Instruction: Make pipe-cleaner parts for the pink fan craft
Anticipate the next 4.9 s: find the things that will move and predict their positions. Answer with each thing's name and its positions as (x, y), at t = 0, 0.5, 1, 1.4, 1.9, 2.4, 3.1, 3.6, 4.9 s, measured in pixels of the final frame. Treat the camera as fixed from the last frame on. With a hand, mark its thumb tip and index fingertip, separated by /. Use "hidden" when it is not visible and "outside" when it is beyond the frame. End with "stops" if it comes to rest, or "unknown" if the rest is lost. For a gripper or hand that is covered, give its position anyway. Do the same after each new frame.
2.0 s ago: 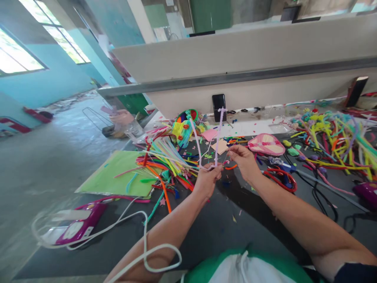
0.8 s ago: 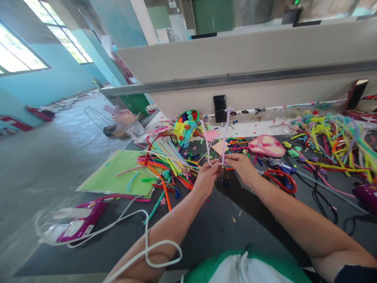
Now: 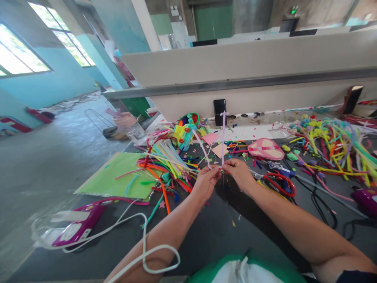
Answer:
lilac pipe-cleaner piece with thin wire: (223, 149) (222, 150) (218, 150) (205, 168) (200, 176) (206, 193) (196, 197) (216, 119) (218, 124)
left hand: (219, 167)/(219, 168) (220, 168)/(221, 168) (198, 159)/(206, 153) (201, 161)/(207, 154) (180, 150)/(194, 144) (200, 162)/(213, 161) (220, 161)/(220, 159) (213, 153)/(212, 146) (210, 162)/(212, 162)
right hand: (223, 165)/(223, 166) (223, 166)/(223, 166) (220, 168)/(220, 169) (209, 187)/(211, 187) (206, 194)/(207, 194) (234, 152)/(227, 158) (231, 179)/(231, 180) (249, 144)/(248, 144) (234, 154)/(231, 161)

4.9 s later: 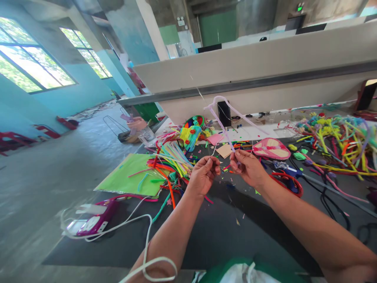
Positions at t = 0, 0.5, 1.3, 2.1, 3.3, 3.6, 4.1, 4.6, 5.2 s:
lilac pipe-cleaner piece with thin wire: (220, 123) (220, 123) (196, 155) (188, 167) (255, 182) (254, 200) (249, 181) (261, 182) (256, 187)
left hand: (212, 160)/(214, 161) (215, 162)/(215, 163) (206, 165)/(211, 150) (195, 155)/(202, 152) (227, 250)/(237, 250) (225, 154)/(227, 158) (237, 147)/(235, 151) (244, 153)/(247, 157) (241, 150)/(243, 154)
right hand: (236, 153)/(233, 160) (236, 153)/(235, 158) (220, 177)/(218, 186) (228, 161)/(221, 167) (272, 134)/(268, 134) (254, 149)/(252, 150) (255, 145)/(250, 139) (265, 142)/(263, 143) (261, 143)/(261, 147)

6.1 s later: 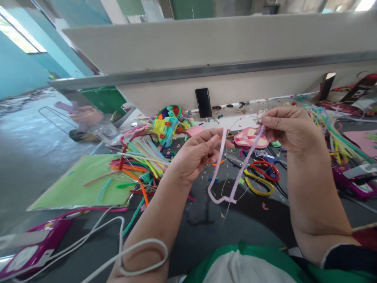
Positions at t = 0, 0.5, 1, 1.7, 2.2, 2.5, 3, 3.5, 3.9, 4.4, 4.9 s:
lilac pipe-cleaner piece with thin wire: (242, 170) (233, 164) (232, 162) (228, 170) (229, 171) (229, 168) (238, 153) (240, 153) (231, 150) (210, 137) (210, 136)
left hand: (221, 138)/(228, 133) (222, 141)/(225, 138) (221, 141)/(225, 143) (219, 139)/(221, 140) (220, 140)/(222, 144) (219, 139)/(223, 143) (229, 159)/(236, 159) (227, 150)/(244, 158) (236, 165)/(243, 162) (220, 151)/(226, 146) (221, 153)/(228, 151)
right hand: (261, 121)/(260, 122) (251, 122)/(250, 124) (248, 123)/(247, 125) (240, 129)/(240, 131) (240, 130)/(241, 131) (242, 128)/(242, 129) (257, 116)/(256, 118) (256, 118)/(254, 119) (263, 107)/(256, 106) (224, 137)/(215, 139) (228, 141)/(220, 138)

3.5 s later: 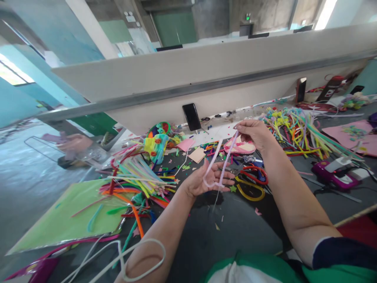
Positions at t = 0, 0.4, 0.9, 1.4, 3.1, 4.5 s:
lilac pipe-cleaner piece with thin wire: (226, 163) (218, 161) (195, 151) (194, 150) (208, 152) (198, 146)
left hand: (212, 161)/(230, 166) (222, 175)/(230, 170) (206, 163)/(212, 157) (206, 166)/(214, 162) (199, 162)/(210, 159) (193, 154)/(196, 151)
right hand: (235, 128)/(235, 129) (240, 118)/(234, 118) (208, 150)/(201, 152) (211, 153)/(204, 151) (207, 153)/(209, 153) (211, 147)/(208, 143)

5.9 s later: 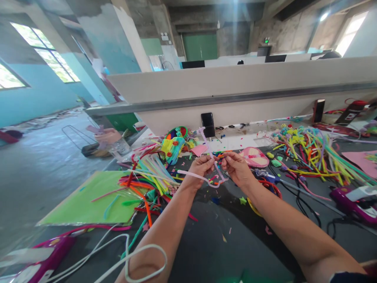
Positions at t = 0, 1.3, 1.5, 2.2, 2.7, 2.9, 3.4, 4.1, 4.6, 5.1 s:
left hand: (215, 160)/(218, 159) (216, 160)/(218, 160) (216, 160)/(218, 160) (216, 160)/(218, 161) (212, 159)/(215, 159) (211, 158)/(214, 158) (211, 159)/(213, 158) (208, 156)/(213, 156) (208, 156)/(210, 159) (211, 161)/(209, 159)
right hand: (226, 158)/(225, 155) (227, 159)/(226, 156) (226, 159)/(225, 156) (226, 160)/(224, 157) (227, 158)/(223, 155) (223, 160)/(218, 161) (223, 160)/(211, 170) (227, 158)/(213, 166) stops

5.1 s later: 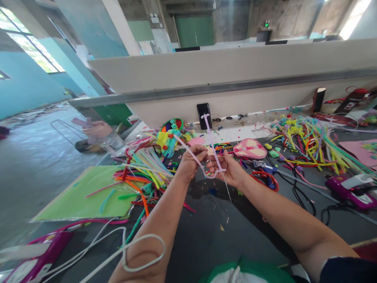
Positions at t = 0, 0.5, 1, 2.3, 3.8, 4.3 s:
lilac pipe-cleaner piece with thin wire: (214, 152) (213, 153) (220, 148) (212, 150) (221, 146) (219, 146)
left hand: (208, 153)/(205, 151) (206, 154)/(205, 153) (194, 144)/(200, 142) (216, 154)/(216, 153) (201, 145)/(200, 139) (210, 149)/(212, 147)
right hand: (224, 150)/(210, 158) (223, 152)/(209, 158) (229, 147)/(214, 152) (222, 151)/(213, 156) (229, 147)/(215, 152) (227, 148)/(215, 154)

